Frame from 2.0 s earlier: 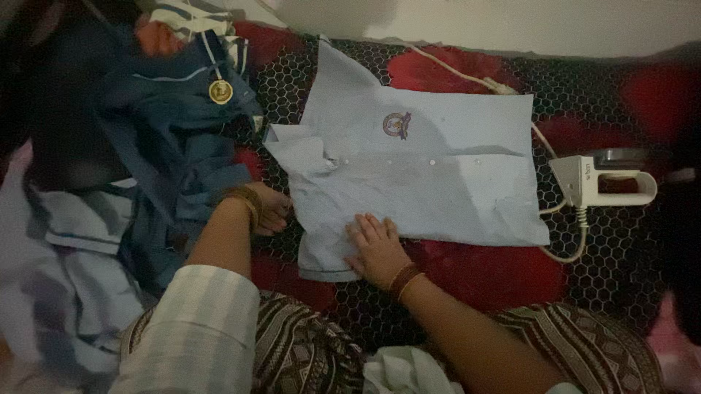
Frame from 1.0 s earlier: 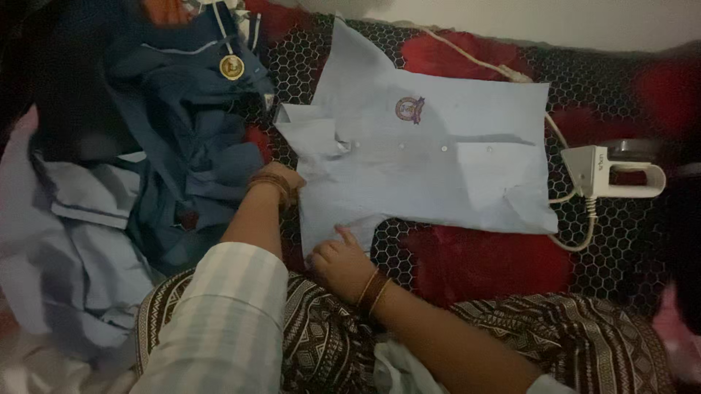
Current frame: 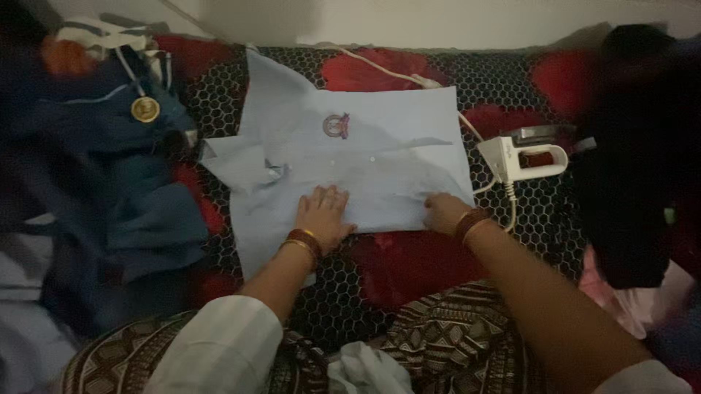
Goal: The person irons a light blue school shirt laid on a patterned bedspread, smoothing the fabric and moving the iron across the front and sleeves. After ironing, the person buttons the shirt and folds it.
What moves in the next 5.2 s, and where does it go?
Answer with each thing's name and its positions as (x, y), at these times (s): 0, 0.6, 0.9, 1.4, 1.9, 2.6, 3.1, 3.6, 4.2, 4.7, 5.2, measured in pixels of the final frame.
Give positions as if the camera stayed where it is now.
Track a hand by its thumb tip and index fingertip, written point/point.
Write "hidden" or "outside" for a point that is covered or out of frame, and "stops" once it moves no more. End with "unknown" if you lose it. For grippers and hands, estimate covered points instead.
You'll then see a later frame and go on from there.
white electric iron: (524, 153) (524, 153) (524, 153) (524, 153) (524, 153) (524, 153) (524, 153) (525, 141) (521, 105) (359, 204) (318, 222)
left hand: (354, 226)/(345, 190) (315, 247)/(329, 203) (316, 239)/(329, 202) (343, 247)/(362, 211) (349, 229)/(356, 213) (354, 228)/(356, 215) (425, 245)/(427, 213) (454, 224)/(453, 195) (360, 202)/(361, 178) (234, 247)/(234, 218) (240, 227)/(229, 239)
right hand: (429, 216)/(430, 211) (471, 218)/(467, 211) (478, 213)/(477, 210) (473, 209)/(473, 212) (489, 215)/(488, 214) (496, 222)/(504, 224) (515, 185)/(515, 182) (535, 152)/(532, 164) (525, 120)/(537, 102) (364, 191)/(378, 178) (320, 214)/(323, 204)

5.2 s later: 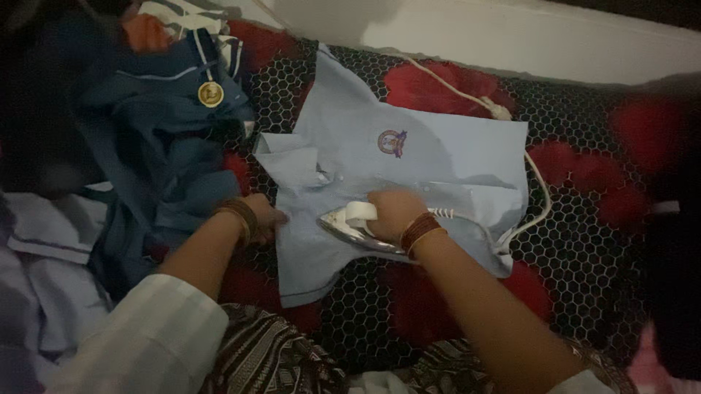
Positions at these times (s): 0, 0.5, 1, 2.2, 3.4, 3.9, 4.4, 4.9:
white electric iron: (366, 228) (356, 237) (343, 210) (321, 220) (447, 218) (460, 247) (455, 226) (469, 208)
left hand: (286, 219)/(273, 229) (279, 228)/(273, 237) (272, 229)/(267, 237) (276, 227)/(272, 235) (274, 232)/(268, 231) (326, 191)/(321, 184) (402, 217)/(393, 184) (407, 217)/(394, 184)
right hand: (370, 221)/(374, 211) (352, 239)/(362, 226) (338, 203)/(345, 193) (321, 217)/(325, 205) (456, 207)/(465, 203) (449, 237)/(467, 233) (458, 220)/(469, 216) (463, 196)/(481, 196)

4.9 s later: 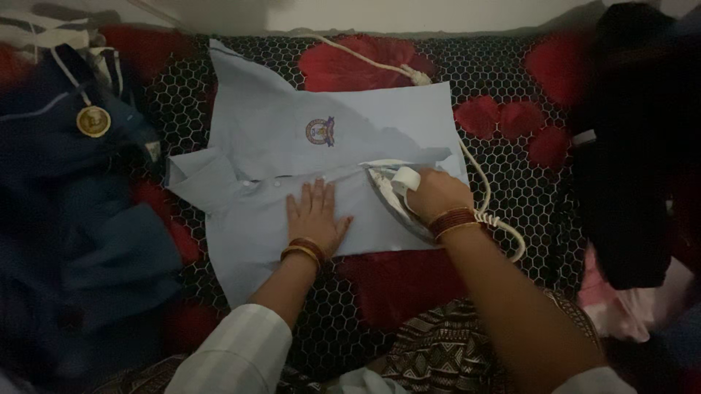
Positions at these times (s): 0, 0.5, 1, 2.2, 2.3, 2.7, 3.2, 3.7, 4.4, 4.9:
white electric iron: (407, 199) (422, 191) (466, 188) (476, 185) (483, 183) (485, 184) (409, 228) (392, 229) (410, 188) (509, 163)
left hand: (349, 217)/(329, 182) (350, 218)/(329, 183) (350, 218)/(330, 182) (367, 226)/(354, 188) (369, 224)/(356, 186) (365, 223)/(352, 187) (314, 213)/(303, 182) (291, 228)/(280, 213) (320, 250)/(305, 226) (338, 238)/(327, 203)
right hand: (400, 186)/(419, 181) (416, 172)/(439, 178) (475, 171)/(486, 172) (482, 167)/(493, 171) (486, 161)/(501, 170) (480, 164)/(499, 175) (404, 233)/(414, 220) (394, 226)/(397, 215) (426, 171)/(429, 163) (533, 155)/(528, 163)

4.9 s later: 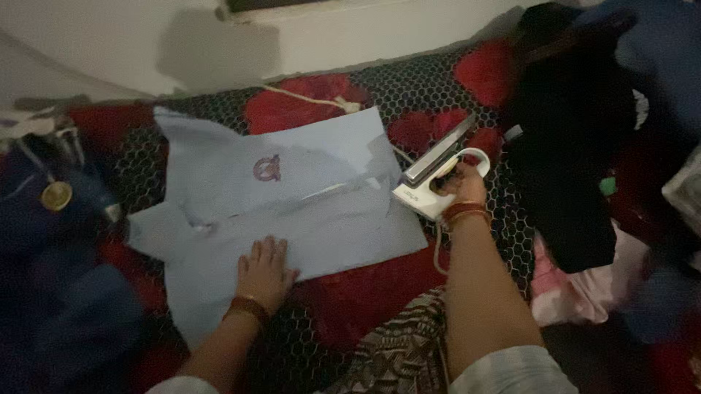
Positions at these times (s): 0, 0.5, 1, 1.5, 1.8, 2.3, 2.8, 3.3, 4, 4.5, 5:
light blue school shirt: (279, 206) (279, 206) (279, 206) (273, 210) (273, 211) (268, 218) (264, 215) (246, 170) (263, 171) (261, 168) (255, 175)
left hand: (295, 271)/(281, 240) (297, 268)/(283, 236) (295, 269)/(284, 236) (207, 223)/(192, 207) (188, 215)/(179, 204) (168, 206)/(135, 213) (150, 182)/(139, 181) (124, 144)/(86, 120) (216, 299)/(214, 280) (226, 302)/(229, 267) (383, 240)/(391, 200)
right hand: (462, 161)/(459, 169) (474, 161)/(473, 171) (466, 166)/(471, 176) (346, 201)/(356, 185) (362, 187)/(373, 164) (357, 183)/(386, 151) (358, 161)/(363, 147) (315, 147)/(318, 115) (241, 288)/(241, 275) (265, 273)/(268, 266) (465, 178)/(468, 171)

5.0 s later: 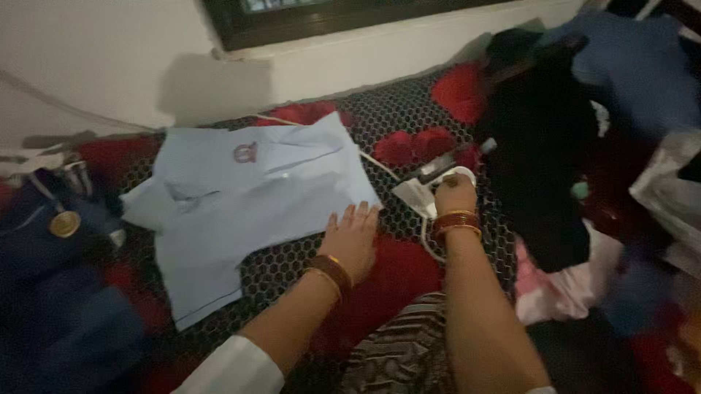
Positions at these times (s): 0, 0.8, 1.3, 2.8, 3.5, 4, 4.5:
white electric iron: (436, 181) (418, 170) (328, 203) (195, 294) (187, 303) (193, 299) (217, 297)
left hand: (368, 245)/(373, 207) (348, 264)/(347, 225) (217, 319)/(214, 293) (142, 290)/(138, 288) (139, 287)/(137, 283) (129, 285)/(121, 276) (135, 282)/(125, 271)
right hand: (445, 184)/(448, 178) (430, 172)/(425, 175) (326, 190)/(334, 195) (177, 292)/(187, 278) (168, 301)/(178, 286) (176, 299)/(186, 286) (199, 298)/(208, 282)

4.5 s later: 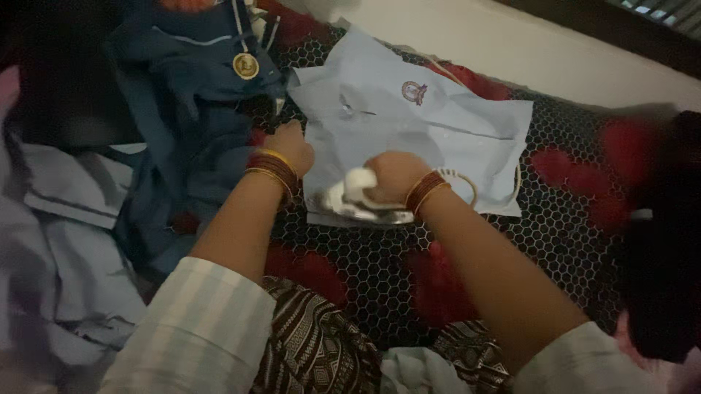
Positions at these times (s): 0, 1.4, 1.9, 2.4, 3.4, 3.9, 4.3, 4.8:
white electric iron: (367, 201) (392, 240) (377, 176) (374, 135) (505, 189) (558, 196) (564, 185) (553, 191)
left hand: (305, 148)/(294, 132) (312, 156)/(307, 143) (318, 166)/(308, 148) (341, 192)/(330, 160) (381, 188)/(359, 149) (382, 190)/(368, 153) (381, 188)/(381, 159) (378, 187)/(377, 161)
right hand: (365, 195)/(371, 184) (387, 234)/(392, 222) (368, 175)/(383, 169) (360, 127)/(379, 123) (512, 179)/(515, 177) (582, 184)/(574, 191) (583, 180)/(589, 192) (576, 196)/(575, 209)

